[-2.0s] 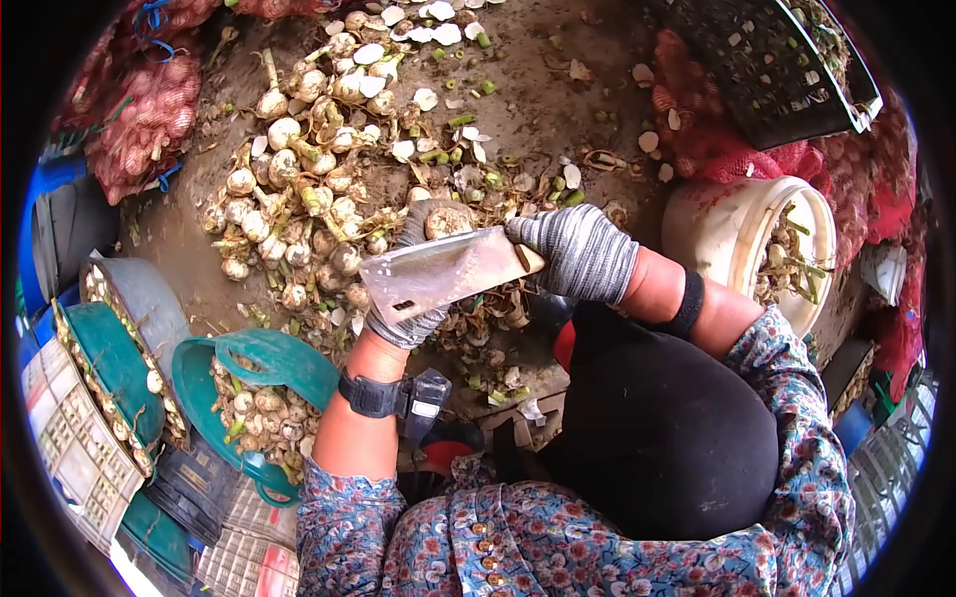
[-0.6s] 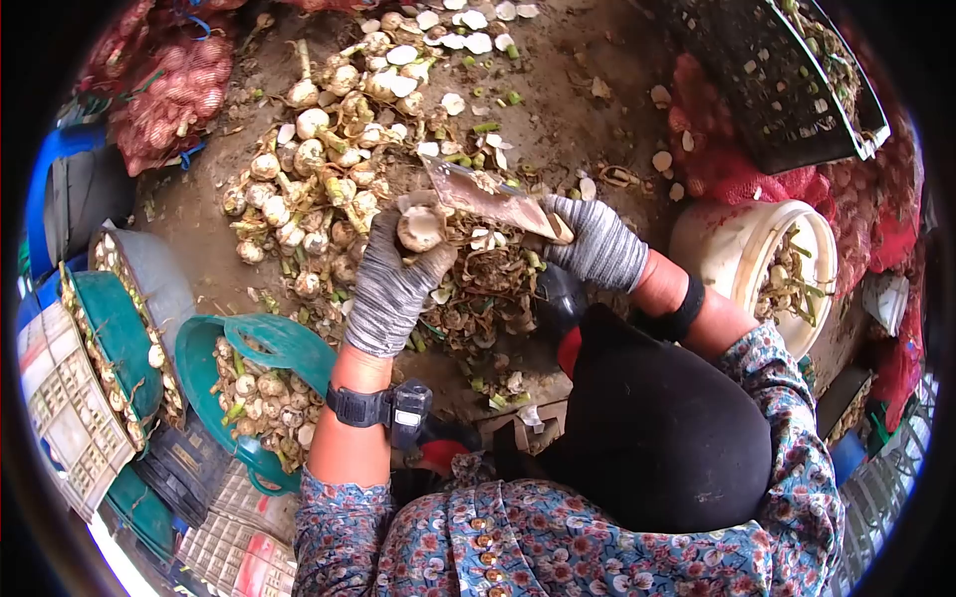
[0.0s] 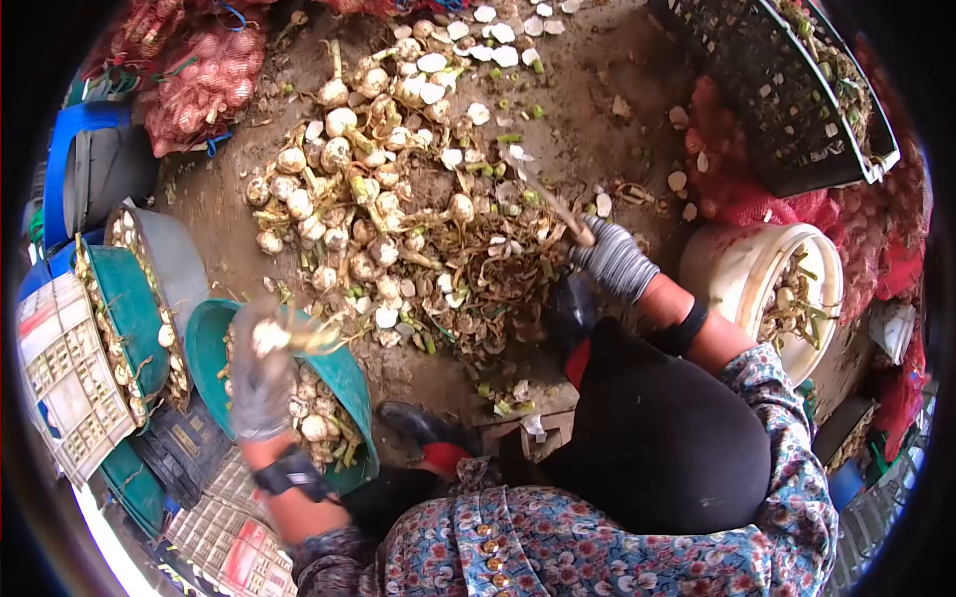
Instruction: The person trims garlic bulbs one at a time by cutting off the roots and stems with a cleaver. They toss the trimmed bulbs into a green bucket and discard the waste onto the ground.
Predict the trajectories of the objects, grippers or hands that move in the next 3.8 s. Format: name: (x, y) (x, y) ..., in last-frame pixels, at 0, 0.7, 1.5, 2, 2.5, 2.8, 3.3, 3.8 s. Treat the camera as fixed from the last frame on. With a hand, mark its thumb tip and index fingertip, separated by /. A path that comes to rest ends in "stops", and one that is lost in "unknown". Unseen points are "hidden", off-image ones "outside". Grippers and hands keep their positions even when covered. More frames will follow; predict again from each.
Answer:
steel cleaver: (547, 199) (510, 201) (464, 268) (490, 262) (522, 126) (469, 236) (515, 195) (431, 278)
garlic bulb: (462, 207) (468, 210) (473, 228) (481, 242) (509, 232) (432, 284) (310, 373) hidden
left hand: (279, 354)/(275, 311) (481, 217)/(465, 204) (483, 269)/(469, 227) (507, 270)/(473, 223) (511, 257)/(465, 189) (484, 237)/(481, 217) (317, 335)/(320, 305) (448, 293)/(448, 264)
right hand: (559, 251)/(570, 230) (547, 249)/(556, 228) (545, 276)/(530, 254) (557, 252)/(554, 230) (519, 237)/(511, 202) (526, 281)/(534, 235) (540, 253)/(549, 231) (498, 304)/(497, 270)

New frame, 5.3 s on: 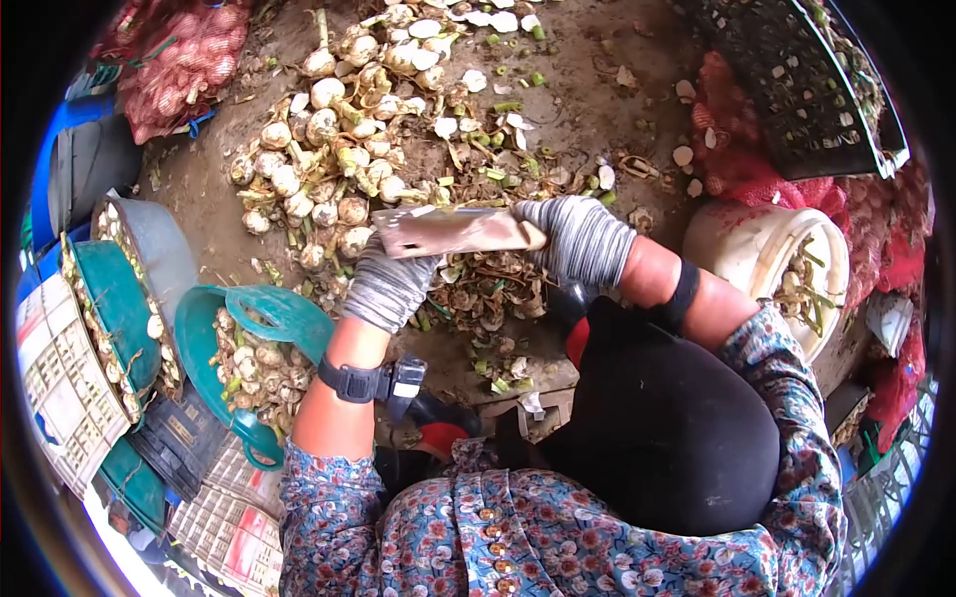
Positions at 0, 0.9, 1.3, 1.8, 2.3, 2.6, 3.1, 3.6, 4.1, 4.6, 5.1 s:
steel cleaver: (453, 231) (496, 144) (539, 107) (467, 236) (460, 262) (470, 262) (501, 154) (495, 159) (461, 215) (470, 136) (506, 130)
garlic bulb: (438, 260) (468, 222) (482, 190) (469, 189) (471, 208) (473, 216) (319, 293) hidden hidden hidden hidden
garlic bulb: hidden hidden hidden hidden hidden hidden hidden hidden hidden (467, 241) (469, 204)
left hand: (429, 239)/(426, 222) (452, 175)/(457, 179) (450, 217)/(464, 172) (420, 212)/(445, 188) (468, 237)/(473, 203) (493, 257)/(468, 199) (365, 313)/(298, 271) (353, 273)/(348, 241) (421, 218)/(422, 196) (488, 244)/(481, 203) (508, 225)/(490, 182)
right hand: (527, 249)/(521, 223) (516, 228)/(524, 205) (531, 207)/(539, 206) (559, 248)/(547, 214) (552, 248)/(531, 227) (553, 241)/(534, 222) (545, 204)/(550, 165) (540, 213)/(548, 182) (529, 238)/(521, 210) (491, 217)/(504, 191) (535, 201)/(541, 174)

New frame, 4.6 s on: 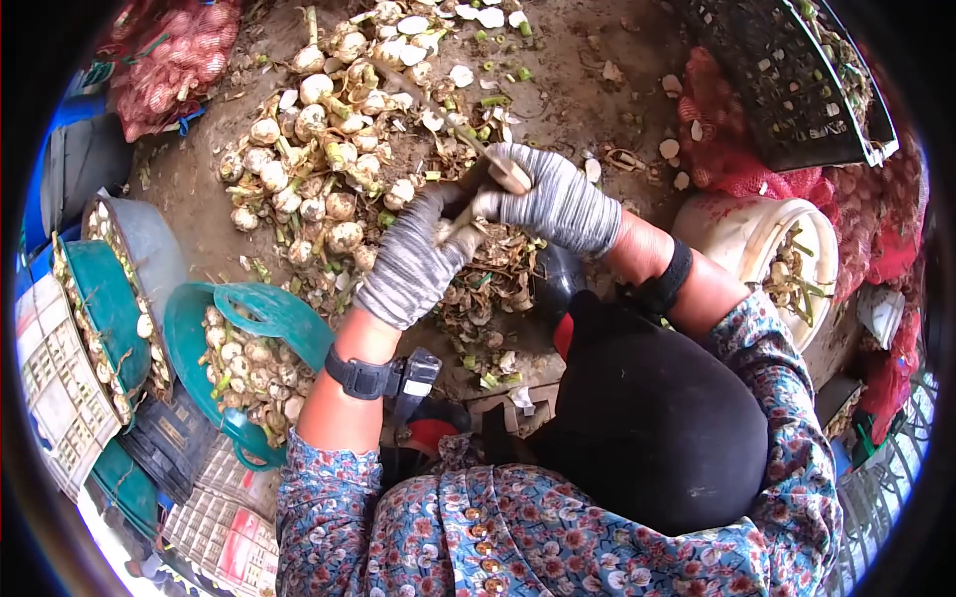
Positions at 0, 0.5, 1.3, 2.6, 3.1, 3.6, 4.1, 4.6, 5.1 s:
steel cleaver: (456, 127) (492, 121) (445, 249) (457, 213) (483, 98) (470, 133) (446, 244) (513, 136) (500, 144)
garlic bulb: (453, 230) (455, 194) (447, 211) hidden hidden hidden hidden hidden hidden
garlic bulb: (399, 194) (399, 194) (399, 194) hidden (452, 218) (448, 182) (448, 196) (376, 280) hidden
left hand: (474, 232)/(466, 193) (493, 214)/(475, 171) (466, 246)/(445, 197) (423, 213)/(427, 204) (478, 235)/(451, 173) (478, 214)/(459, 171) (427, 234)/(464, 213) (418, 324)/(386, 245) (414, 212)/(407, 194)
right hand: (477, 206)/(489, 181) (521, 191)/(527, 165) (529, 239)/(509, 215) (529, 228)/(518, 202) (483, 181)/(501, 183) (524, 196)/(529, 164) (545, 238)/(524, 216) (560, 182)/(564, 161) (544, 191)/(555, 162)

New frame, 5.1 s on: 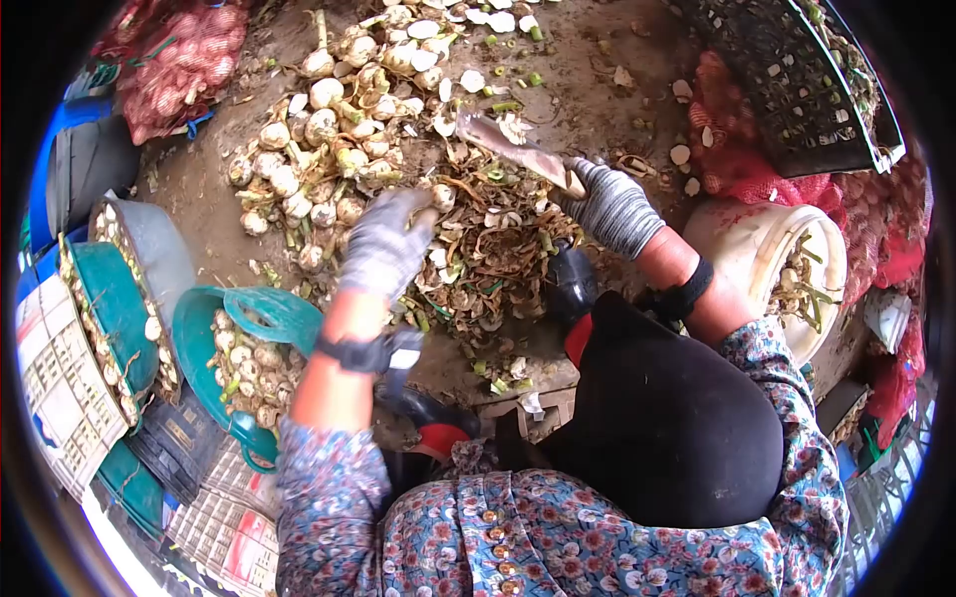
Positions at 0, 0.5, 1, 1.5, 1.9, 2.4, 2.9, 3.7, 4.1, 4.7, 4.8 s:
steel cleaver: (512, 151) (469, 213) (514, 148) (487, 158) (459, 247) (493, 153) (520, 93) (520, 167) (499, 176) (484, 195) (484, 195)
garlic bulb: (442, 197) (460, 196) (477, 212) (456, 187) (461, 203) (444, 217) (516, 198) (275, 381) hidden hidden hidden
large garlic bulb: (355, 241) (355, 241) (355, 241) (355, 241) (355, 241) (355, 241) (355, 241) (355, 241) (352, 241) (398, 216) (407, 233)
left hand: (427, 219)/(420, 200) (461, 206)/(460, 201) (496, 226)/(478, 177) (490, 211)/(472, 168) (439, 235)/(453, 216) (483, 249)/(456, 198) (502, 232)/(448, 159) (289, 376)/(278, 350) (369, 232)/(337, 241) (387, 194)/(396, 203) (399, 212)/(407, 205)
right hand: (557, 198)/(567, 169) (551, 238)/(536, 211) (499, 198)/(508, 177) (544, 208)/(544, 181) (560, 249)/(536, 221) (542, 207)/(548, 177) (514, 212)/(510, 183) (562, 213)/(565, 192) (543, 228)/(547, 197) (530, 239)/(533, 209) (534, 239)/(534, 206)

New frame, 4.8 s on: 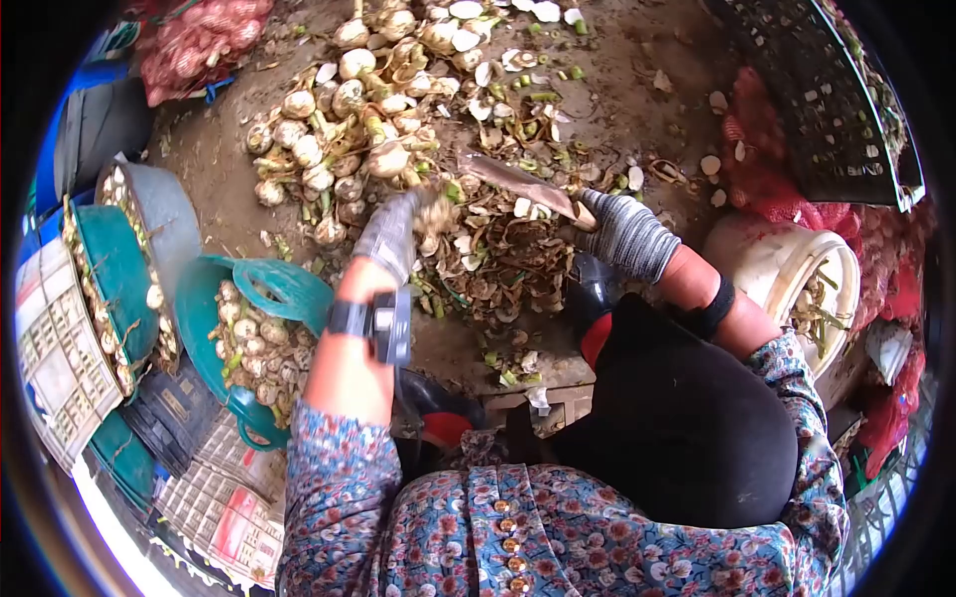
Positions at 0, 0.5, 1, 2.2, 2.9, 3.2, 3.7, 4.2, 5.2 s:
steel cleaver: (520, 184) (488, 203) (564, 77) (497, 259) (489, 300) (529, 158) (440, 310) (519, 176) (494, 219)
large garlic bulb: (433, 215) (477, 248) (520, 212) (506, 203) (479, 255) (496, 306) (421, 244) (397, 321) hidden
garlic bulb: hidden hidden hidden (425, 205) (425, 205) (425, 205) (425, 205) (425, 205) (465, 207)
left hand: (428, 193)/(436, 186) (470, 229)/(480, 204) (516, 229)/(489, 159) (470, 198)/(517, 179) (489, 281)/(491, 229) (532, 336)/(495, 244) (407, 304)/(415, 267) (444, 351)/(368, 270) (451, 188)/(457, 187)
right hand: (567, 234)/(569, 201) (567, 239)/(563, 212) (561, 173)/(565, 177) (585, 239)/(568, 215) (569, 273)/(558, 245) (571, 214)/(570, 192) (543, 280)/(531, 255) (576, 213)/(577, 192) (569, 246)/(565, 228)

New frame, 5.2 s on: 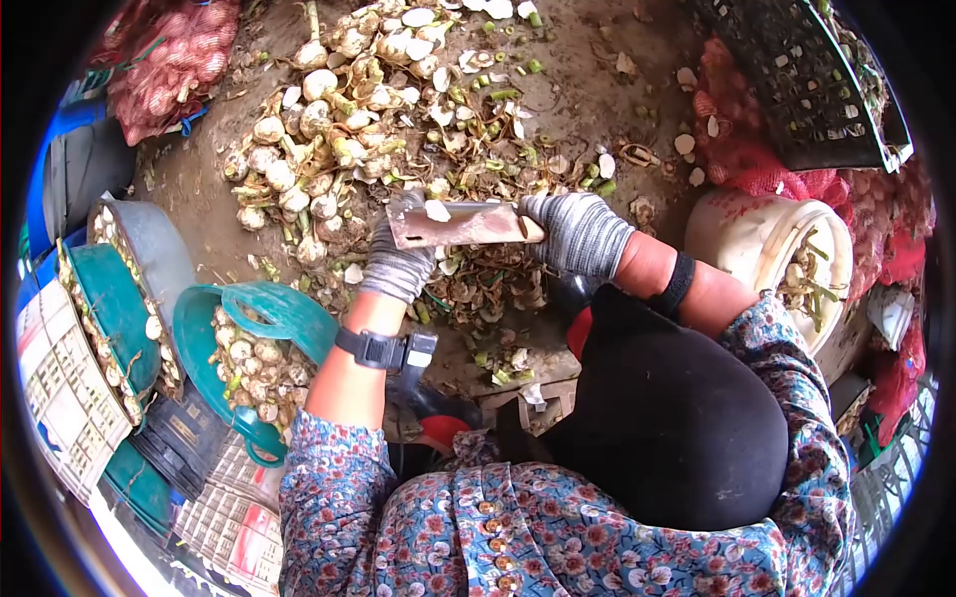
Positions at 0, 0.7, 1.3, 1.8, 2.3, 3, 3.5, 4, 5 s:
steel cleaver: (460, 224) (438, 143) (446, 194) (438, 277) (494, 129) (477, 197) (487, 199) (445, 250) (476, 150)
garlic bulb: (436, 213) (485, 222) (462, 220) (444, 219) (346, 292) hidden hidden hidden hidden
left hand: (419, 197)/(426, 194) (484, 239)/(463, 206) (451, 228)/(449, 194) (392, 231)/(447, 198) (384, 315)/(340, 263) (301, 324)/(270, 312) (422, 249)/(407, 228) (399, 255)/(419, 235) (471, 261)/(440, 214)
right hand: (537, 243)/(532, 225) (487, 222)/(498, 179) (524, 223)/(518, 194) (540, 247)/(519, 232) (552, 176)/(556, 139) (543, 223)/(533, 195) (546, 228)/(538, 204) (529, 253)/(522, 227) (511, 216)/(515, 185)

